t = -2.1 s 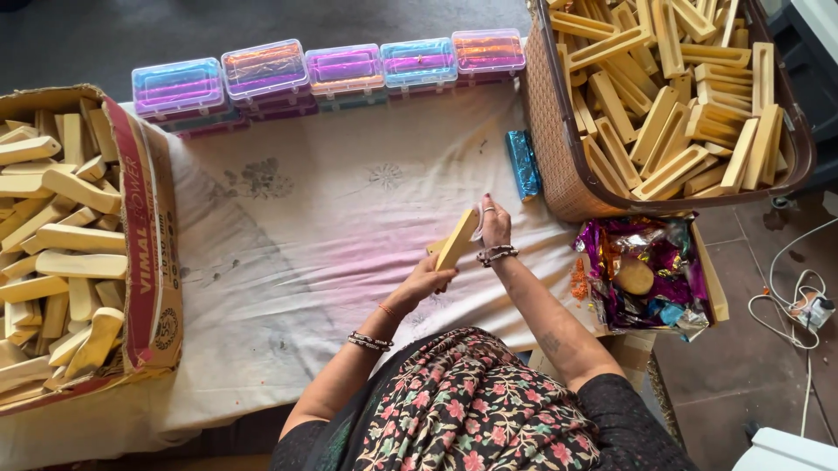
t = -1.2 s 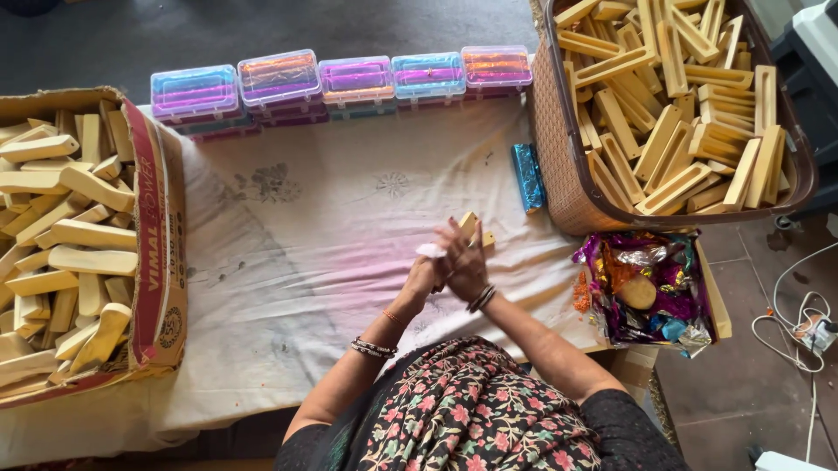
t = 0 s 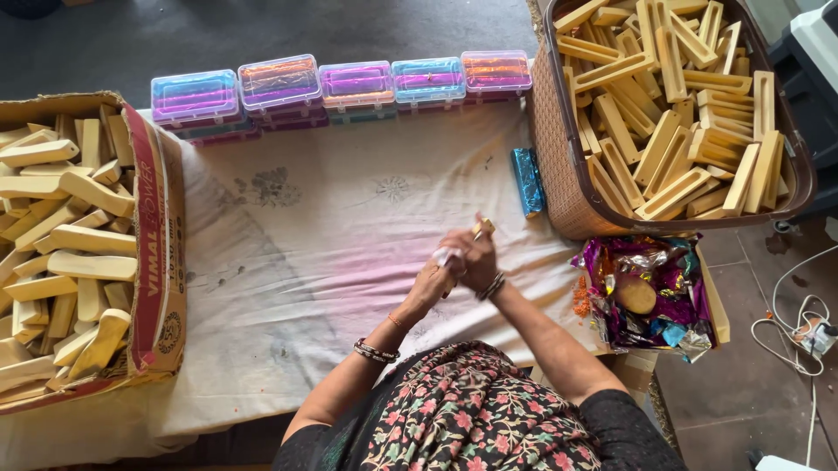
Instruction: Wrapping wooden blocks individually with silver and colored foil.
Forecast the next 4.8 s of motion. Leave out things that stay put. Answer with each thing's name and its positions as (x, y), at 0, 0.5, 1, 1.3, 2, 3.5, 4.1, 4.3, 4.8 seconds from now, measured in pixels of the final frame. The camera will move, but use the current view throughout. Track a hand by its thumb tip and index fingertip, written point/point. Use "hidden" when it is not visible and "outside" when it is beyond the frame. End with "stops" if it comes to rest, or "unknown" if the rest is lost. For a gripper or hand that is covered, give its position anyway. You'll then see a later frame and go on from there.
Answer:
pale wooden block: (467, 245) (460, 239) (465, 230) (459, 233) (446, 235) (457, 243) (465, 252) (466, 234) (453, 240)
small pale pink cloth: (449, 259) (466, 236) (428, 252) (484, 188) (474, 211) (487, 211) (514, 202) (433, 270) (443, 246)
left hand: (453, 263)/(457, 273) (453, 258)/(454, 240) (446, 244)/(453, 242) (442, 237)/(453, 234) (435, 247)/(441, 241) (440, 250)/(452, 248) (448, 265)/(451, 260) (443, 259)/(451, 252) (434, 244)/(443, 248)
right hand: (448, 250)/(440, 249) (464, 232)/(449, 234) (444, 243)/(432, 237) (488, 191)/(482, 192) (468, 211)/(473, 202) (491, 201)/(479, 208) (522, 184)/(514, 183) (429, 272)/(422, 257) (449, 244)/(447, 233)

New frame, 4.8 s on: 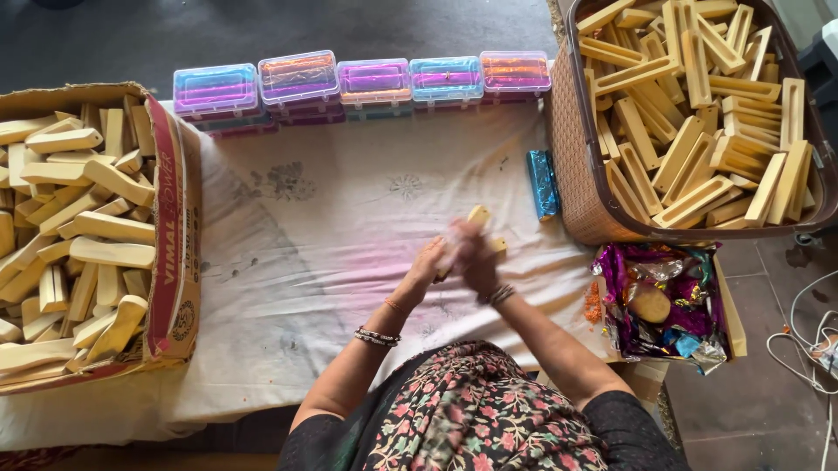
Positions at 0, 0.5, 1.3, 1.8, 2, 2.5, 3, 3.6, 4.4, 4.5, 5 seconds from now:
pale wooden block: (462, 239) (453, 231) (463, 259) (473, 243) (459, 256) (472, 241) (458, 248) (461, 237) (472, 241) stops
small pale pink cloth: (452, 245) (475, 236) (464, 244) (442, 264) (484, 216) (503, 205) (474, 211) (461, 224) (448, 242) (449, 246) (458, 243)
left hand: (443, 243)/(452, 246) (443, 246)/(450, 244) (457, 253)/(463, 268) (454, 255)/(461, 255) (447, 255)/(458, 254) (459, 258)/(460, 250) (447, 243)/(456, 240) (458, 256)/(457, 239) (449, 245)/(460, 260) (438, 241)/(451, 270) (439, 248)/(452, 262)
right hand: (459, 243)/(457, 231) (477, 223)/(472, 220) (460, 240)/(459, 236) (435, 265)/(434, 252) (475, 219)/(473, 217) (497, 199)/(487, 201) (467, 205)/(465, 207) (463, 224)/(459, 224) (447, 241)/(444, 229) (451, 248)/(438, 235) (448, 247)/(449, 233)

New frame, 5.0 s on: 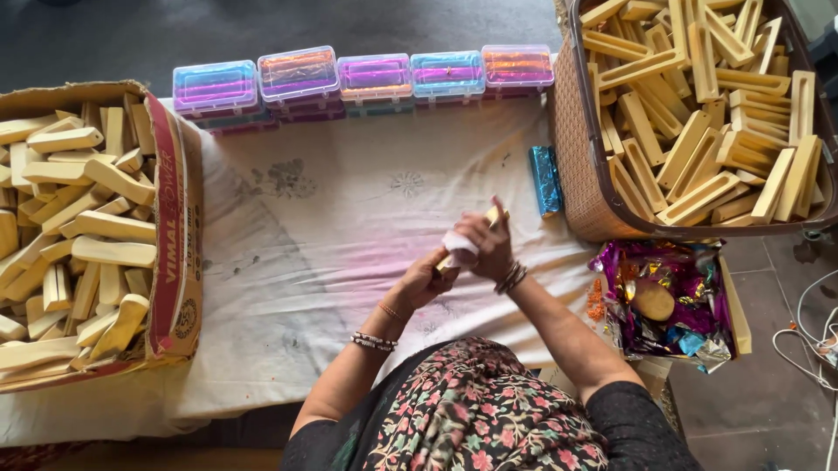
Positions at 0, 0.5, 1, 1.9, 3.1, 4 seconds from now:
pale wooden block: (469, 241) (460, 245) (454, 249) (456, 248) (466, 230) (467, 245)
small pale pink cloth: (460, 243) (468, 220) (469, 211) (458, 232) (455, 236) (449, 264)
left hand: (441, 248)/(454, 262) (449, 248)/(453, 263) (456, 274)/(461, 250) (458, 252)/(459, 261) (438, 241)/(456, 247) (436, 253)/(447, 265)
right hand: (450, 247)/(451, 233) (469, 221)/(466, 215) (471, 214)/(468, 201) (455, 225)/(459, 216) (457, 223)/(456, 220) (446, 251)/(436, 243)

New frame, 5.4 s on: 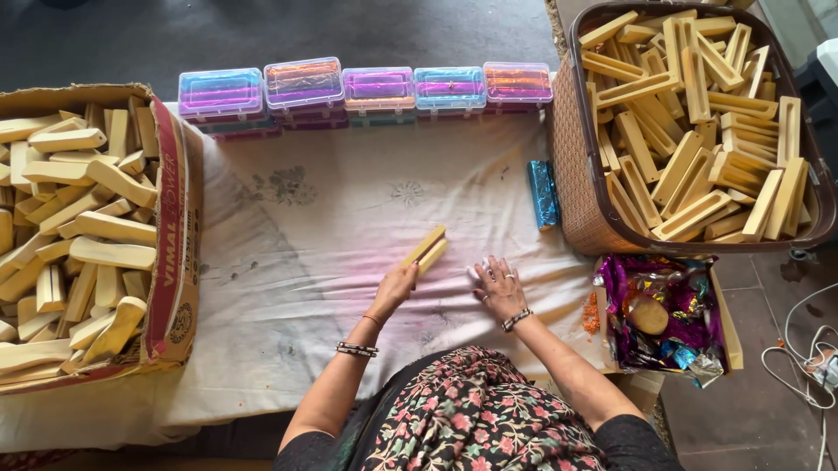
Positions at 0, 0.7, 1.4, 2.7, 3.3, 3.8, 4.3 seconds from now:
pale wooden block: (429, 258) (448, 281) (458, 268) (445, 282) (453, 275) (450, 277) (458, 270)
small pale pink cloth: (479, 272) (466, 250) (449, 244) (483, 228) (509, 231) (469, 232) (489, 233)
left hand: (418, 267)/(416, 281) (442, 268)/(454, 266) (430, 249)/(451, 258) (443, 259)/(451, 272) (453, 288)/(456, 268) (433, 253)/(458, 265) (458, 276)/(461, 272)
right hand: (475, 290)/(476, 263) (456, 250)/(454, 243) (451, 252)/(443, 238) (473, 242)/(471, 223) (503, 223)/(498, 216) (470, 243)/(462, 229) (492, 230)/(485, 231)

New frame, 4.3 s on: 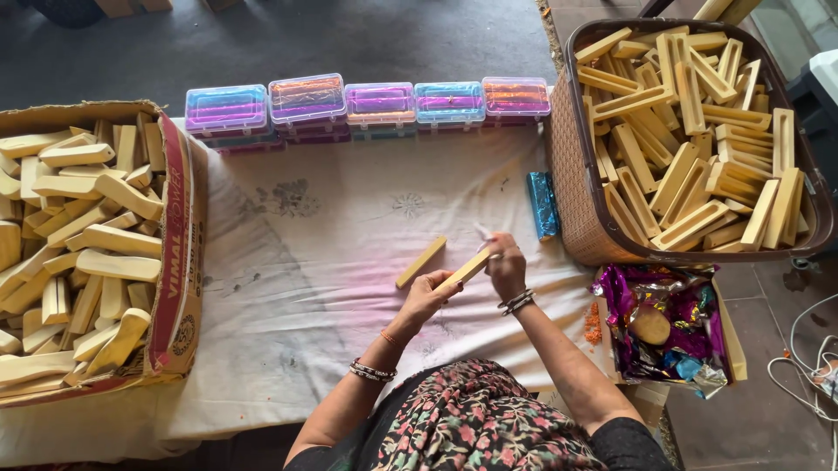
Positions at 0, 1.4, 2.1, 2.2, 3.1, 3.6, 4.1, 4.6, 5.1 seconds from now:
pale wooden block: (420, 262) (420, 262) (425, 259) (432, 268) (437, 295) (432, 302) (437, 285) (439, 286) (438, 279)
pale wooden block: (463, 271) (432, 263) (422, 254) (432, 262) (437, 289) (434, 291) (437, 277) (439, 278) (438, 271)
small pale pink cloth: (490, 241) (497, 266) (496, 268) (497, 268) (515, 279) stops
left hand: (459, 283)/(462, 280) (429, 279)/(422, 267) (415, 279)/(400, 256) (422, 287)/(408, 263) (415, 276)/(424, 281) (424, 284)/(425, 282) (424, 281)/(425, 276) (434, 287)/(418, 259) (426, 288)/(427, 266)
right hand: (493, 238)/(486, 239) (492, 286)/(498, 268) (489, 289)/(498, 267) (487, 289)/(497, 264) (466, 298)/(456, 278) (447, 313)/(446, 287) (459, 290)/(447, 270) (450, 291)/(458, 265) (459, 283)/(450, 264)

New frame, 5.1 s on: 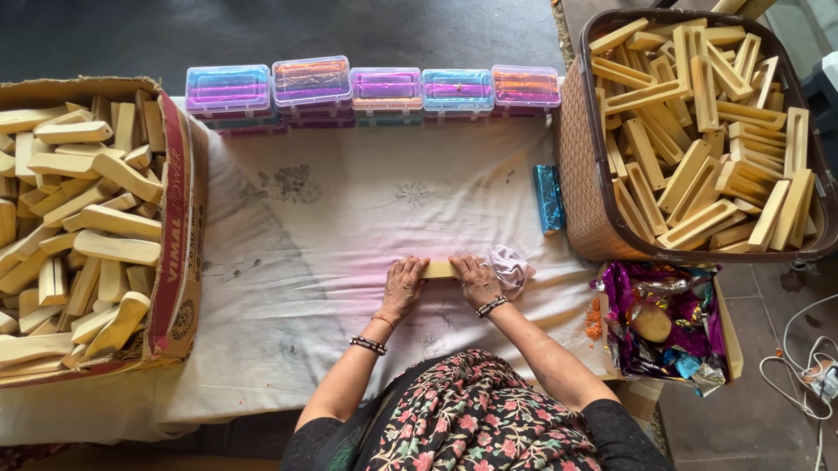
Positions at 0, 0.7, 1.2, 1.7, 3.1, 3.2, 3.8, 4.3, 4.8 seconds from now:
left hand: (426, 281)/(427, 259) (402, 291)/(388, 262) (399, 290)/(387, 263) (398, 288)/(387, 265) (391, 286)/(381, 267) stops
right hand: (460, 276)/(451, 258) (478, 307)/(481, 280) (477, 305)/(481, 278) (477, 305)/(479, 278) (567, 309)/(565, 313) (564, 312)/(563, 316) (573, 296)/(571, 295) outside (716, 321)/(703, 332)

